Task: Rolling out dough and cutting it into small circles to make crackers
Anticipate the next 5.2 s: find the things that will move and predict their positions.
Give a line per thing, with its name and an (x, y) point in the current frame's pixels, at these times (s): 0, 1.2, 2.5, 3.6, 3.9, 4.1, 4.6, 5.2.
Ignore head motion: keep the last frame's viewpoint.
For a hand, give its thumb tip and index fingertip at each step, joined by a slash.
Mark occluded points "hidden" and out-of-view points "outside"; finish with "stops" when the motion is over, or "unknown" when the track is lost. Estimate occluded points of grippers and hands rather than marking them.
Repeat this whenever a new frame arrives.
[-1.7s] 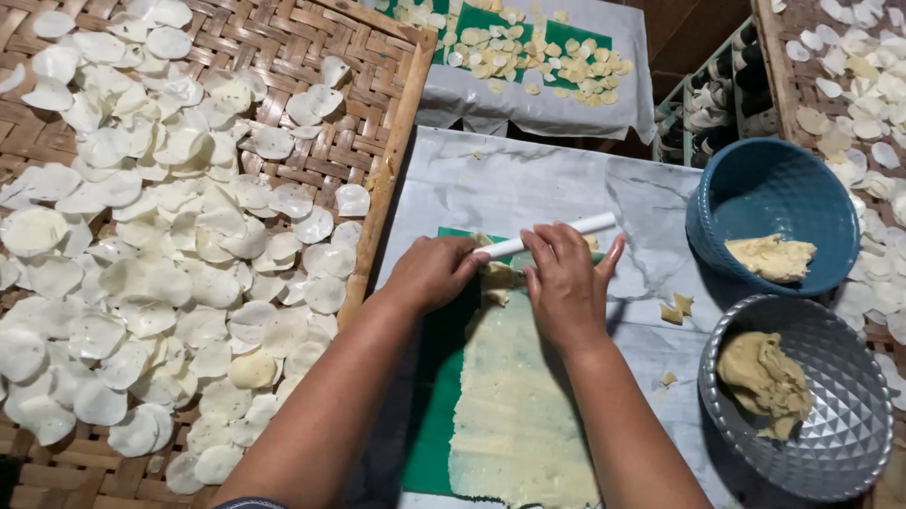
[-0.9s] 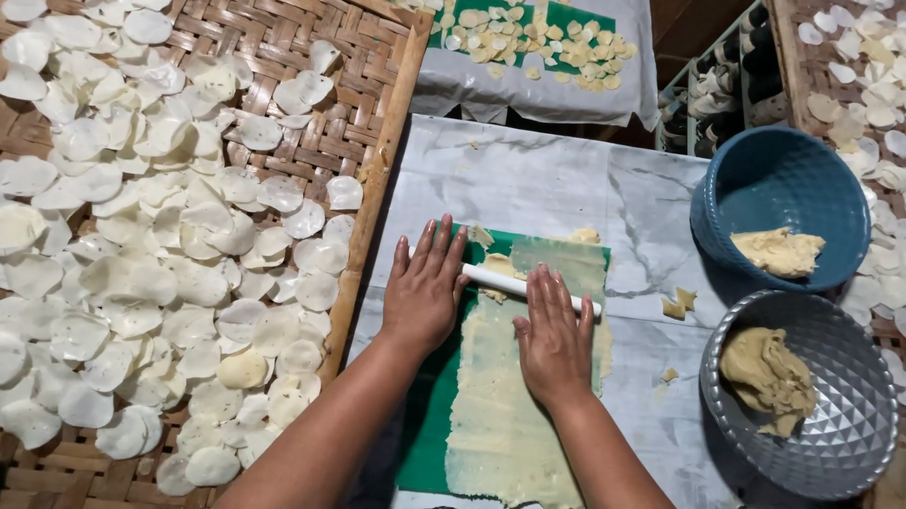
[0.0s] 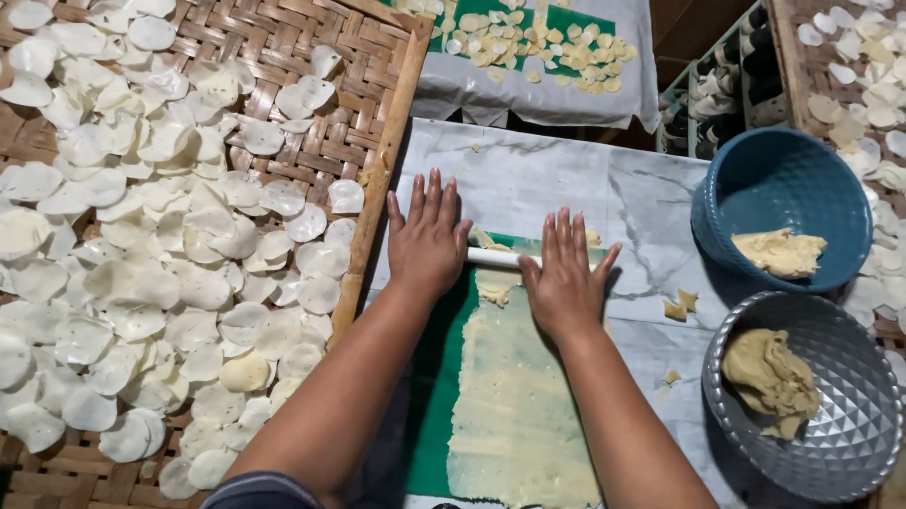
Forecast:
white rolling pin: (521, 262) (547, 294) (516, 381) (477, 444) (615, 425) (634, 460) stops
left hand: (471, 220)/(451, 183) (477, 266)/(463, 225) (467, 393)/(451, 338) (467, 429)/(478, 395) (453, 433)/(425, 382) (450, 432)/(427, 382) (455, 443)/(431, 392) (457, 441)/(435, 393)
right hand: (521, 257)/(550, 219) (534, 278)/(556, 239) (520, 415)/(535, 370) (522, 451)/(530, 436) (614, 460)/(636, 432) (688, 418)/(685, 414) (780, 256)/(771, 212) (788, 238)/(774, 228)

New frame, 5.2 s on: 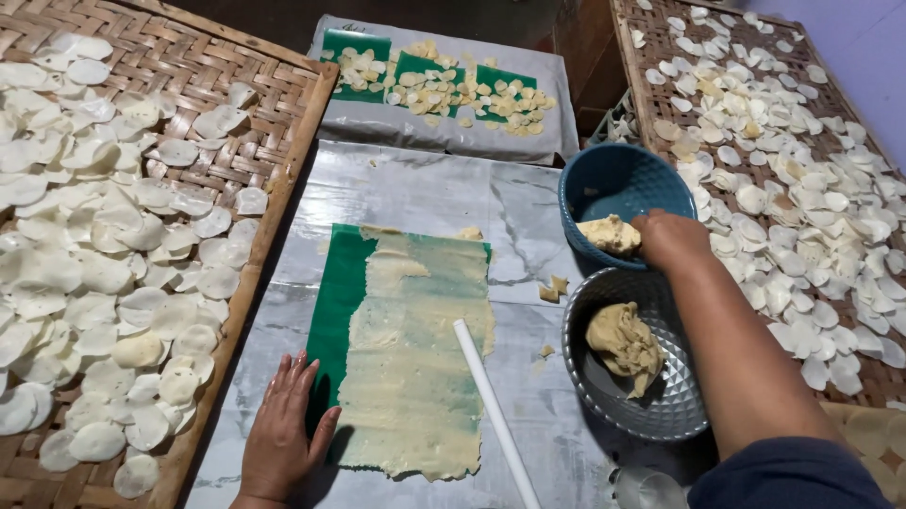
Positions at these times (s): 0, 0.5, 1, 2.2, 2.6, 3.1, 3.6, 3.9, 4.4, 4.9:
white rolling pin: (495, 413) (495, 413) (495, 413) (495, 413) (495, 413) (495, 413) (512, 399) (517, 393) (392, 385) (397, 387)
small piece of pale yellow dough: hidden (640, 246) (630, 209) (439, 339) (322, 421) (294, 388) (301, 391) (305, 393) (312, 396) (312, 396)
left hand: (336, 410)/(315, 364) (336, 408)/(314, 363) (334, 407)/(311, 362) (325, 406)/(296, 360) (320, 371)/(321, 328) (343, 364)/(341, 354) (375, 358)/(356, 312) (393, 358)/(353, 308) (339, 333)/(328, 294) (343, 330)/(332, 290)
right hand: (642, 230)/(635, 226) (648, 257)/(637, 238) (630, 225)/(634, 203) (474, 312)/(455, 299) (372, 365)/(348, 335) (361, 394)/(382, 337) (490, 430)/(513, 395) (523, 435)/(531, 404) (393, 390)/(390, 355) (403, 397)/(394, 363)

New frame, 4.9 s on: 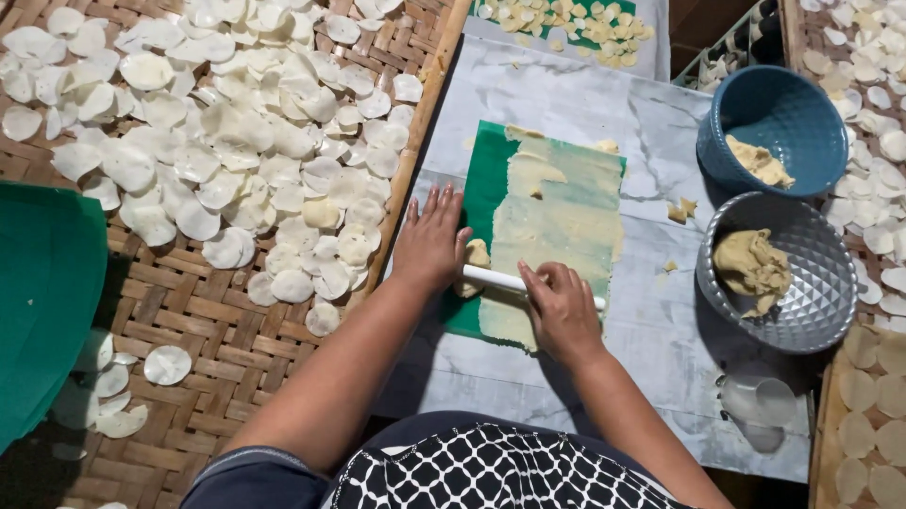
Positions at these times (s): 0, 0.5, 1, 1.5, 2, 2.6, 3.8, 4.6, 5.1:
white rolling pin: (524, 286) (515, 291) (522, 300) (513, 307) (516, 303) (513, 310) (516, 289) (509, 305) (511, 269)
left hand: (471, 231)/(459, 193) (459, 242)/(447, 207) (457, 266)/(449, 232) (451, 258)/(443, 222) (455, 263)/(444, 230) (453, 289)/(440, 253) (461, 295)/(450, 253) (463, 258)/(455, 219) (462, 218)/(460, 181)
right hand: (522, 297)/(519, 266) (511, 294)/(533, 258) (528, 311)/(524, 288) (511, 303)/(523, 267) (510, 299)/(531, 262) (501, 315)/(525, 275) (516, 322)/(536, 280) (513, 313)/(523, 293) (524, 289)/(519, 262)

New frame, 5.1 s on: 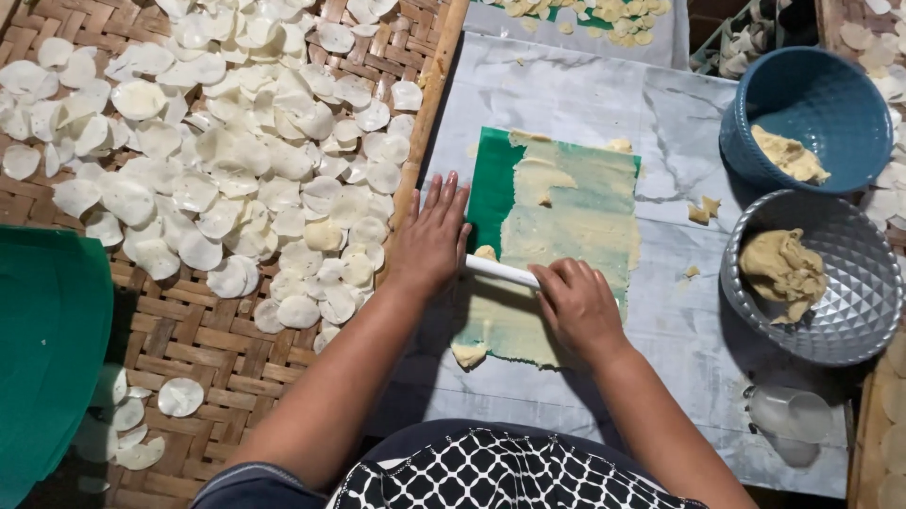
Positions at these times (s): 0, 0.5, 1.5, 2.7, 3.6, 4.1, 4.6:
white rolling pin: (524, 277) (524, 271) (532, 285) (532, 277) (517, 353) (535, 259) (522, 253)
left hand: (470, 225)/(466, 185) (463, 225)/(452, 188) (467, 244)/(459, 205) (479, 199)/(463, 158) (457, 346)/(450, 298) (475, 240)/(474, 202) (473, 244)/(468, 205)
right hand: (539, 295)/(533, 267) (523, 267)/(545, 230) (543, 300)/(536, 273) (554, 234)/(578, 205) (543, 376)/(546, 334) (560, 277)/(554, 248) (538, 284)/(547, 246)

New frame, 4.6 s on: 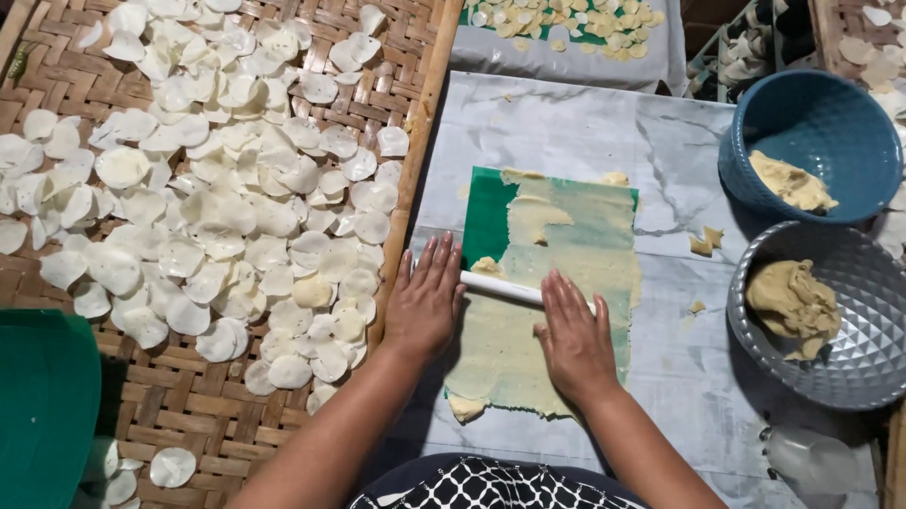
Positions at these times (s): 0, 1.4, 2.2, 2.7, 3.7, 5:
white rolling pin: (518, 291) (520, 293) (521, 289) (522, 254) (524, 273) (531, 249)
left hand: (466, 286)/(459, 245) (463, 281)/(449, 241) (463, 293)/(446, 246) (477, 216)/(451, 178) (481, 282)/(461, 237) (477, 207)/(454, 171)
right hand: (536, 323)/(543, 282) (524, 316)/(543, 270) (531, 320)/(563, 272) (532, 246)/(560, 205) (542, 245)/(520, 214) (531, 257)/(555, 222)

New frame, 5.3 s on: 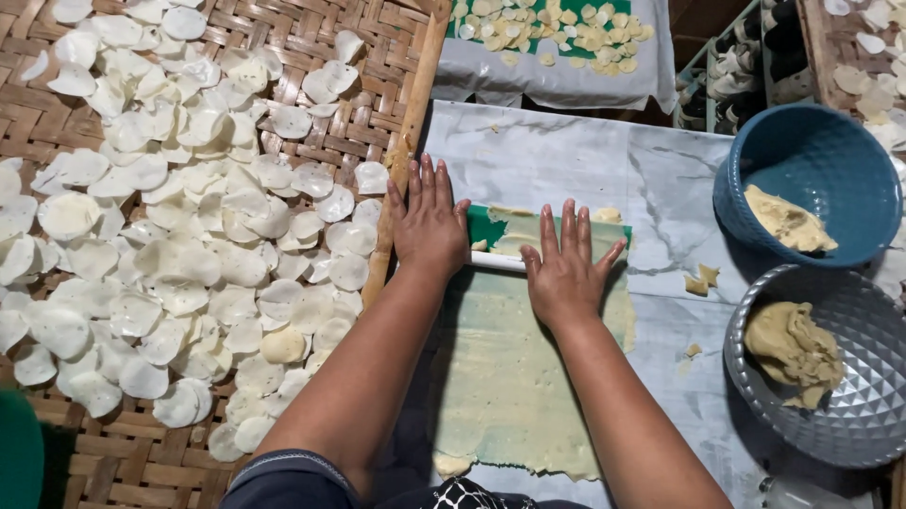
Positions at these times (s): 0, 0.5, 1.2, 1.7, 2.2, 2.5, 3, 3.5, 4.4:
white rolling pin: (524, 264) (517, 288) (504, 282) (498, 248) (552, 241) (538, 249) (504, 286) (506, 270) (504, 280)
left hand: (469, 198)/(439, 163) (463, 241)/(444, 203) (455, 240)/(449, 199) (431, 238)/(437, 202) (478, 263)/(475, 260) (465, 280)/(468, 241) (462, 249)/(453, 210) (471, 219)/(446, 189) (456, 237)/(440, 202)
right hand: (524, 246)/(546, 210) (520, 301)/(531, 267) (519, 306)/(520, 273) (527, 288)/(520, 280) (569, 298)/(571, 282) (560, 308)/(567, 283) (519, 306)/(512, 279) (521, 291)/(529, 270) (517, 282)/(536, 243)

